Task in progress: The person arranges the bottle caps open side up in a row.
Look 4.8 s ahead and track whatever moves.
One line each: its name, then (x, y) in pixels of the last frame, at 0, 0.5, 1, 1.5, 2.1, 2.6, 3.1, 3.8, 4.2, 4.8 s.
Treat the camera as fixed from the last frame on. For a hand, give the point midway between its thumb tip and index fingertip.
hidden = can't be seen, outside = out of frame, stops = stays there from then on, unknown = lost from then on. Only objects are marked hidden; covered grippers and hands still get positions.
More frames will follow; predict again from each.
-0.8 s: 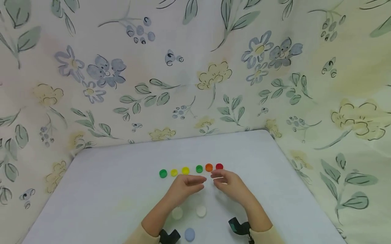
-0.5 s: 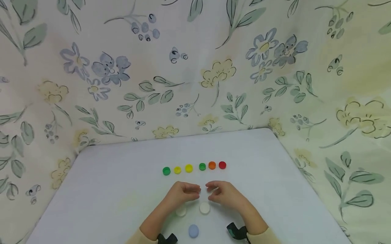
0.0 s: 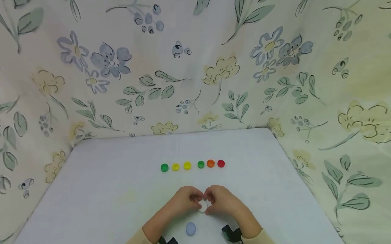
white bottle cap: (203, 205) (202, 205) (194, 185) (169, 167) (152, 166) (149, 169) stops
white bottle cap: (178, 208) (178, 208) (178, 208) (178, 208) (178, 208) (178, 208) (178, 208) (179, 205) (178, 206) (168, 185)
left hand: (202, 205) (199, 206) (190, 186) (165, 166) (146, 164) (144, 170) (139, 164) (173, 206) (172, 208) (160, 187)
right hand: (205, 208) (204, 207) (195, 186) (171, 166) (156, 164) (152, 169) (165, 165) (181, 207) (178, 209) (169, 189)

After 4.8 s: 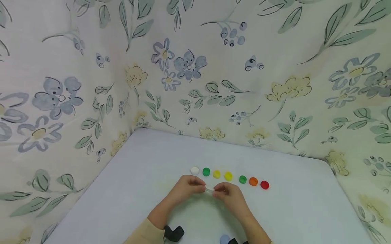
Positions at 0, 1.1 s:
white bottle cap: (209, 189) (183, 169)
left hand: (205, 188) (179, 168)
right hand: (212, 193) (187, 171)

